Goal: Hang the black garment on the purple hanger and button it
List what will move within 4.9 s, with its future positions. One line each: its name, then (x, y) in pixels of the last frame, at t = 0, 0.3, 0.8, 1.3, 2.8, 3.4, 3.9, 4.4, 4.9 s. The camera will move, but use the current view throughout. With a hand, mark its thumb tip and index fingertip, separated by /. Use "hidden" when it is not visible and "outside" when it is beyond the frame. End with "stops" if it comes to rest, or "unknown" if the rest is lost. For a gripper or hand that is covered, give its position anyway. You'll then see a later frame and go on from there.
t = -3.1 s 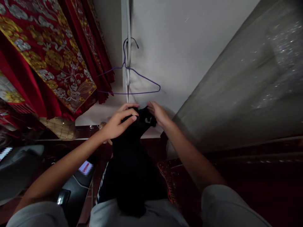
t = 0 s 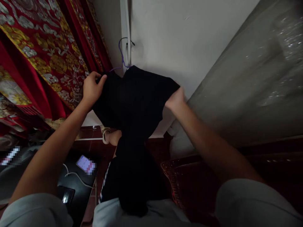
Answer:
black garment: (133, 123) (140, 106) (117, 149) (134, 125) (131, 128) (134, 129) (132, 125) (134, 129) (136, 133)
purple wire hanger: (124, 69) (116, 67) (103, 105) (141, 65) (134, 74) stops
left hand: (105, 75)/(101, 78) (108, 77)/(104, 73) (129, 95)/(126, 93) (90, 95)/(90, 92) (131, 139)/(128, 134) (136, 140)/(134, 140) (142, 134)/(142, 130) (130, 71)/(128, 77) (107, 111)/(105, 116)
right hand: (161, 75)/(151, 80) (190, 46)/(165, 48) (128, 113)/(128, 89) (159, 92)/(166, 69) (131, 136)/(130, 134) (139, 135)/(138, 136) (135, 70)/(137, 74) (132, 96)/(130, 96) (132, 115)/(131, 118)

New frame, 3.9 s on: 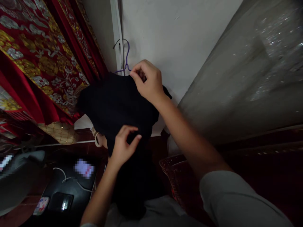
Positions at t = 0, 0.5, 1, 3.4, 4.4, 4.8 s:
black garment: (129, 126) (131, 130) (133, 134) (135, 125) (124, 141) (128, 120)
purple wire hanger: (126, 72) (126, 72) (126, 72) (127, 71) (100, 93) (118, 56)
left hand: (140, 135)/(139, 131) (124, 72)/(122, 79) (104, 113)/(101, 118) (102, 93)/(102, 89) (85, 96)/(80, 85) (116, 113)/(118, 98)
right hand: (130, 72)/(131, 75) (128, 97)/(126, 97) (129, 117)/(128, 119) unknown

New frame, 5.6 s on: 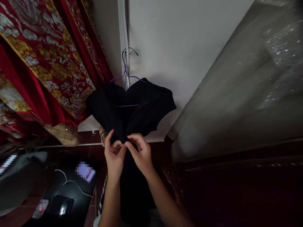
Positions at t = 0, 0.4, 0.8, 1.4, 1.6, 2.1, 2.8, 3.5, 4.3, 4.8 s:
black garment: (130, 132) (128, 133) (131, 133) (130, 134) (128, 132) (132, 142) (136, 156) (131, 148) (138, 125) (133, 127)
purple wire hanger: (126, 82) (126, 82) (126, 82) (126, 82) (126, 82) (126, 82) (126, 82) (135, 81) (126, 73) (127, 73)
left hand: (127, 141)/(114, 129) (126, 143)/(124, 142) (133, 145)/(132, 147) (133, 94)/(130, 95) (122, 75)/(121, 82) (98, 124)/(97, 128) (128, 135)/(121, 137) (97, 116)/(100, 117) (103, 88)/(103, 87) (96, 96)/(99, 94)
right hand: (127, 140)/(128, 136) (128, 141)/(126, 143) (136, 94)/(137, 98) (133, 91)/(133, 93) (130, 101)/(128, 101) (125, 126)/(126, 126) (137, 117)/(134, 114) (141, 105)/(148, 111) unknown

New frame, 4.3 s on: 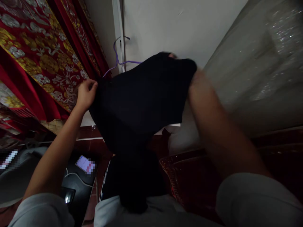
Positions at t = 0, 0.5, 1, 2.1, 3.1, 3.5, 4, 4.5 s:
black garment: (135, 120) (129, 122) (131, 121) (125, 133) (126, 124) (123, 127) (122, 124) (129, 125)
purple wire hanger: (119, 67) (120, 67) (104, 58) (132, 78) (125, 72) stops
left hand: (98, 83)/(98, 82) (91, 92)/(94, 90) (94, 86)/(89, 75) unknown

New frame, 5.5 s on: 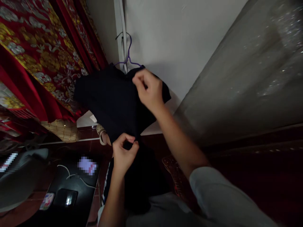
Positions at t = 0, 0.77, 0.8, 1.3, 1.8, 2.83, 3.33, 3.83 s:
black garment: (125, 123) (139, 123) (142, 123) (134, 125) (133, 128) (132, 137) (137, 140) (137, 138)
left hand: (136, 140)/(135, 141) (142, 130)/(144, 93) (142, 121)/(143, 85) (133, 70)/(126, 74) (94, 103)/(95, 105) (131, 109)/(133, 110) (142, 109)/(144, 109) (141, 113)/(143, 113)
right hand: (134, 78)/(134, 85) (137, 73)/(138, 76) (137, 73)/(137, 76) (131, 82)/(129, 83) (128, 110)/(128, 113) (125, 99)/(122, 108) unknown

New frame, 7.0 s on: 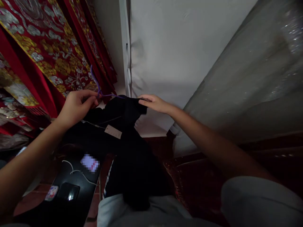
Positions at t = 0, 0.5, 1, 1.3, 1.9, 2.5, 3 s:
black garment: (123, 144) (133, 122) (135, 129) (136, 128) (131, 127) (130, 124) (134, 124)
purple wire hanger: (102, 100) (126, 59) (127, 75) stops
left hand: (96, 98)/(99, 103) (109, 105)/(108, 98) (112, 102)/(123, 114) (124, 97)/(122, 100) (118, 124)/(119, 124) (128, 131)/(122, 121) (134, 134)/(136, 131)
right hand: (138, 101)/(136, 102) (181, 58)/(175, 61) (176, 75)/(160, 79) (177, 75)/(165, 78) (164, 96)/(171, 87) (138, 128)/(138, 136) (136, 132)/(134, 136)

